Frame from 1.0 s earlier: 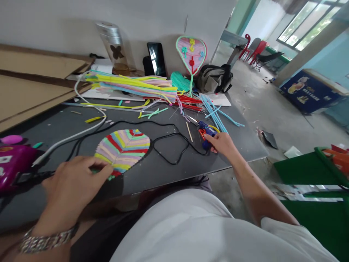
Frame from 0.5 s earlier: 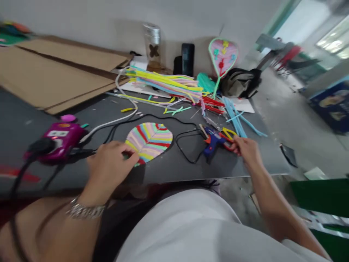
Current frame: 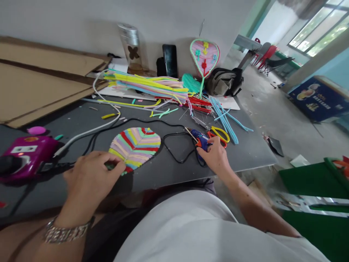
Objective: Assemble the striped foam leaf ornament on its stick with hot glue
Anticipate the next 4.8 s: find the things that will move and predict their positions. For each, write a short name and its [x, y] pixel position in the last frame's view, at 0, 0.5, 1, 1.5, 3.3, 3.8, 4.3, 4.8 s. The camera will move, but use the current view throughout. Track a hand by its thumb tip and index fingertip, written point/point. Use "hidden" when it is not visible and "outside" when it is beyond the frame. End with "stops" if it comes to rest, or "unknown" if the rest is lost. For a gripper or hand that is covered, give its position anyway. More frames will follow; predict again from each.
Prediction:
blue hot glue gun: [201, 140] [210, 122] [164, 131] [147, 143] stops
right hand: [197, 149]/[206, 143] [201, 137]/[200, 134] [152, 145]/[157, 149] [134, 159]/[144, 159] [133, 161]/[150, 158] [134, 160]/[152, 158] [130, 162]/[150, 159] [133, 162]/[156, 159]

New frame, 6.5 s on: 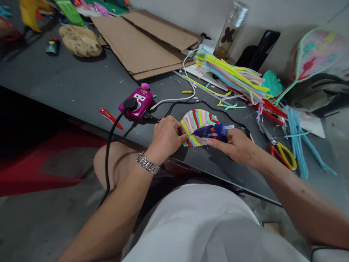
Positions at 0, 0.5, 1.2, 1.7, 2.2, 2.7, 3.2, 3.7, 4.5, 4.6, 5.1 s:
right hand: [205, 142]/[211, 144] [205, 141]/[216, 147] [202, 142]/[215, 148] [202, 143]/[217, 149] [201, 142]/[216, 149] [201, 142]/[216, 148] [200, 141]/[214, 147] [202, 144]/[219, 149] [199, 144]/[218, 149] [199, 144]/[218, 149] [198, 145]/[215, 148]

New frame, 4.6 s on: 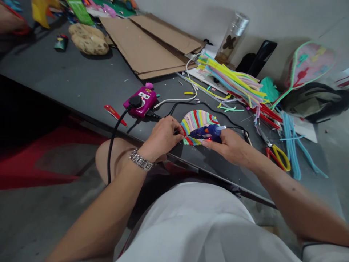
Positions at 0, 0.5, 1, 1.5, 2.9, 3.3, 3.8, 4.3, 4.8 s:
blue hot glue gun: [210, 132] [209, 132] [209, 132] [209, 133] [209, 134] [235, 129] [293, 152] [275, 153] [278, 165]
right hand: [200, 142]/[217, 147] [199, 143]/[214, 147] [199, 143]/[214, 146] [200, 143]/[216, 147] [200, 144]/[215, 148] [228, 133]/[226, 141] [295, 147]/[291, 149] [279, 152]/[278, 153] [286, 183]/[286, 178]

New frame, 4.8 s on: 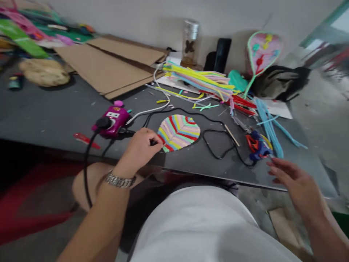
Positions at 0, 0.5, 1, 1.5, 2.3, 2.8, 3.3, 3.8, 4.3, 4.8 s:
left hand: [160, 144]/[160, 147] [159, 144]/[160, 146] [146, 152]/[149, 149] [147, 157]/[149, 159] [148, 159]/[149, 161] [151, 155]/[152, 158] [162, 170]/[162, 179] [169, 176]/[165, 185] [171, 174]/[167, 184] [173, 173]/[169, 182]
right hand: [267, 163]/[267, 159] [189, 137]/[184, 136] [242, 134]/[243, 134] [241, 138]/[241, 138] [230, 128]/[225, 130] [224, 129]/[220, 127] [209, 144]/[203, 143] [188, 165]/[178, 163] [189, 164]/[179, 161] [194, 153]/[185, 150]

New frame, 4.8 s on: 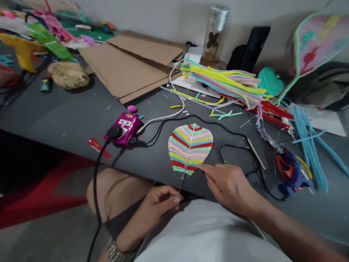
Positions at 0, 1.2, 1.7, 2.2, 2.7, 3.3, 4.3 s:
striped leaf ornament on a wire stick: [190, 148] [189, 146] [189, 147] [189, 147] [188, 150] [185, 129] [188, 141]
left hand: [184, 198]/[179, 205] [185, 198]/[182, 204] [185, 198]/[184, 202] [185, 199]/[183, 204] [185, 204]/[184, 204] [164, 186]/[166, 184] [174, 192]/[175, 194]
right hand: [209, 176]/[199, 170] [209, 169]/[198, 167] [209, 163]/[200, 158] [206, 160]/[200, 156] [209, 157]/[201, 150] [225, 156]/[217, 151] [208, 167]/[197, 157]

